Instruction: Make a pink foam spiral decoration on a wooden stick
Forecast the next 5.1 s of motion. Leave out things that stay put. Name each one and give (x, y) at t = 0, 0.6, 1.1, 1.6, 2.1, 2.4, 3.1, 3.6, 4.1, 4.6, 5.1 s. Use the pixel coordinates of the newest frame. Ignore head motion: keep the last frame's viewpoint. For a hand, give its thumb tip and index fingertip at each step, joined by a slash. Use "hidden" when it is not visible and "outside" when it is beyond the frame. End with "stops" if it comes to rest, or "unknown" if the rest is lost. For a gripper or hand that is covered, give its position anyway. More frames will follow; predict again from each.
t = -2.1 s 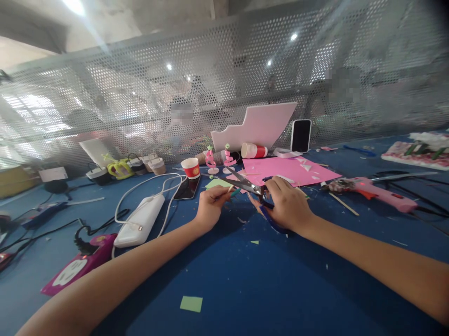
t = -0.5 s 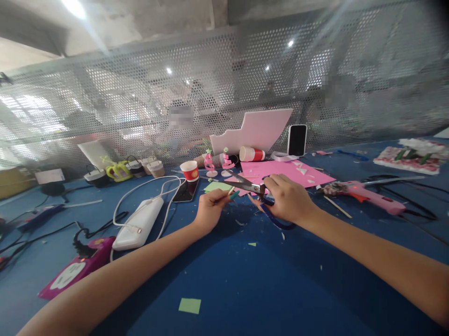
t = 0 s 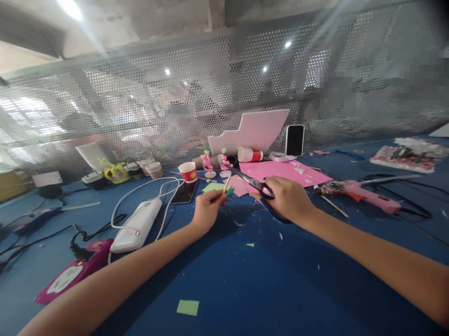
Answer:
blue-handled scissors: (261, 189) (258, 193) (259, 194) (258, 197) (258, 197) (258, 198) (262, 188) stops
wooden stick: (226, 187) (225, 194) (225, 194) (225, 195) (224, 195) (224, 194) (225, 194) (227, 195) (228, 197) (226, 201) (227, 196)
right hand: (255, 190)/(265, 190) (253, 198)/(261, 193) (254, 199)/(260, 194) (251, 204)/(261, 199) (252, 203)/(261, 200) (253, 200)/(263, 198) (257, 194)/(263, 184) (258, 190)/(267, 182) stops

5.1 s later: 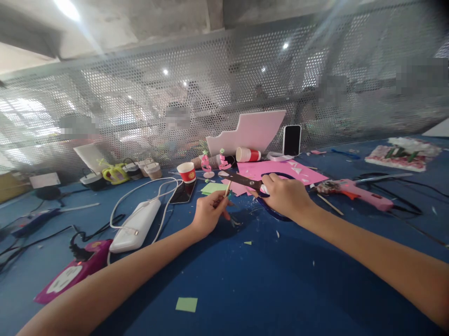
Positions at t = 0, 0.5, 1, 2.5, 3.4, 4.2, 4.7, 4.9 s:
blue-handled scissors: (260, 188) (267, 179) (261, 183) (255, 198) (259, 196) (263, 184) (273, 180) (281, 180)
left hand: (228, 198)/(231, 195) (229, 198)/(231, 196) (228, 198)/(230, 196) (224, 199)/(231, 199) (226, 197)/(231, 202) (226, 194)/(227, 190) (224, 191)/(222, 187) (222, 191)/(214, 172)
right hand: (255, 188)/(265, 183) (263, 179)/(269, 180) (257, 190)/(261, 184) (253, 212)/(261, 202) (256, 202)/(266, 198) (257, 189)/(264, 182) (266, 183)/(280, 184) (279, 181)/(288, 181)

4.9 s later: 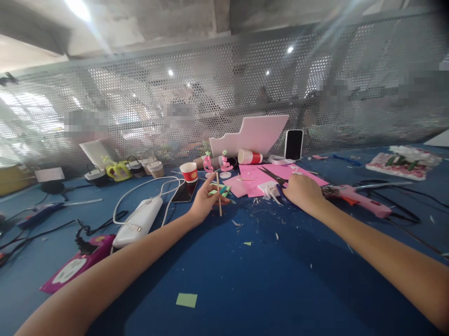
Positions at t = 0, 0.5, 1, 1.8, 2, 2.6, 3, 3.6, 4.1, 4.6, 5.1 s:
wooden stick: (219, 194) (216, 195) (225, 200) (249, 187) (248, 187) (249, 187) (238, 196) (237, 192) stops
small green paper cutout: (210, 181) (210, 181) (210, 181) (210, 181) (211, 181) (213, 179) (222, 163) (226, 165) (226, 169) (224, 169) (223, 172)
left hand: (224, 192)/(217, 173) (218, 188)/(205, 173) (225, 194)/(208, 185) (223, 195)/(225, 191) (213, 186)/(214, 176) (217, 180)/(218, 176) (220, 160)/(219, 161) (227, 163)/(228, 162) (226, 165)/(228, 162) (224, 165)/(221, 164) (224, 167)/(223, 166)
right hand: (280, 184)/(289, 185) (276, 177)/(282, 170) (235, 220)/(240, 218) (247, 195)/(249, 202) (246, 196)/(249, 204) (246, 198)/(250, 205) (238, 210)/(243, 217) (242, 207)/(239, 213) (240, 211)/(240, 211) stops

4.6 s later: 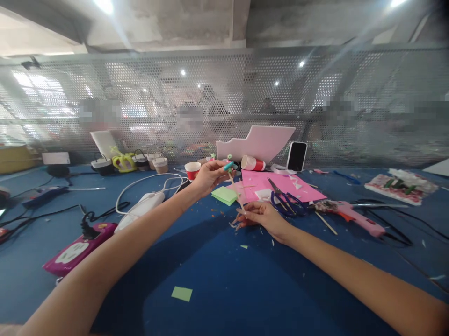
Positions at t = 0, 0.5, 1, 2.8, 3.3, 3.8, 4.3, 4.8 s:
wooden stick: (237, 195) (237, 196) (237, 196) (256, 205) stops
pink hot glue gun: (347, 212) (347, 212) (347, 212) (347, 212) (332, 200) (316, 188) (301, 175) (280, 184)
small green paper cutout: (230, 172) (229, 174) (231, 174) (225, 185) (225, 187) (230, 191) (239, 198) (240, 205)
left hand: (231, 168)/(227, 167) (230, 170)/(229, 169) (231, 171)/(229, 171) (228, 188)/(227, 182) (229, 189)/(229, 184) (233, 192)/(232, 189) (242, 203)/(241, 196) (247, 211)/(238, 207)
right hand: (241, 213)/(241, 213) (241, 214)/(242, 215) (241, 213)/(242, 214) (296, 198)/(307, 190) unknown

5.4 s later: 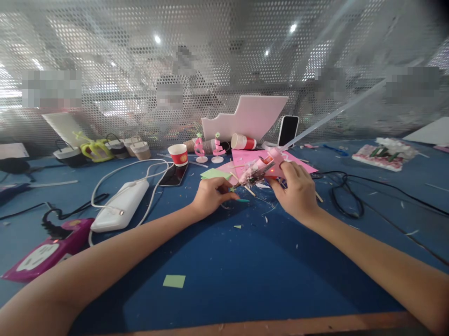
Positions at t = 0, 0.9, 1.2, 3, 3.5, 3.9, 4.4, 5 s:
wooden stick: (247, 189) (247, 189) (247, 189) (247, 189) (239, 181) (255, 167) (239, 178) (239, 188)
pink hot glue gun: (265, 165) (265, 165) (265, 165) hidden (335, 179) stops
small green paper cutout: (232, 189) (233, 190) (233, 190) (232, 185) (228, 186) (227, 181) (224, 177) (223, 178)
left hand: (241, 196)/(230, 191) (240, 196)/(230, 191) (240, 196)/(230, 192) (235, 192)/(233, 184) (235, 193)/(228, 186) (232, 187)/(228, 180) (229, 181)/(225, 175) (230, 185)/(225, 178)

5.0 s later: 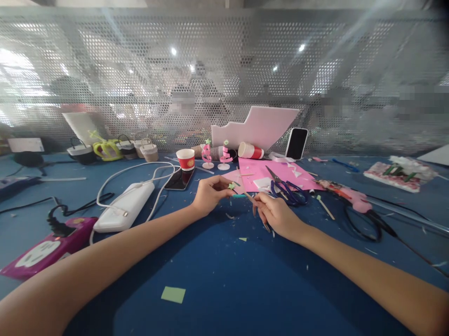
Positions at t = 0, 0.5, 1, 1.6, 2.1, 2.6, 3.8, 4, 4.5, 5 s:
wooden stick: (250, 198) (250, 198) (250, 199) (249, 199) (250, 199) (258, 186) (250, 191) (250, 191) (246, 185) (215, 165)
small green paper cutout: (232, 186) (232, 185) (232, 186) (231, 186) (231, 186) (241, 172) hidden hidden hidden (210, 142)
left hand: (238, 193)/(232, 186) (237, 191)/(232, 184) (237, 191)/(232, 184) (237, 191)/(231, 185) (238, 192)/(232, 185) (222, 175)/(224, 166) (238, 185)/(246, 170) (237, 184)/(246, 170) (249, 187)/(249, 183) (221, 154)/(221, 158)
right hand: (256, 202)/(256, 210) (256, 202)/(256, 211) (256, 202)/(256, 212) (255, 203)/(256, 212) (253, 203)/(255, 212) (257, 192)/(256, 203) (252, 195)/(252, 210) (251, 195)/(252, 210) (247, 188)/(247, 202) (240, 192)/(239, 192)

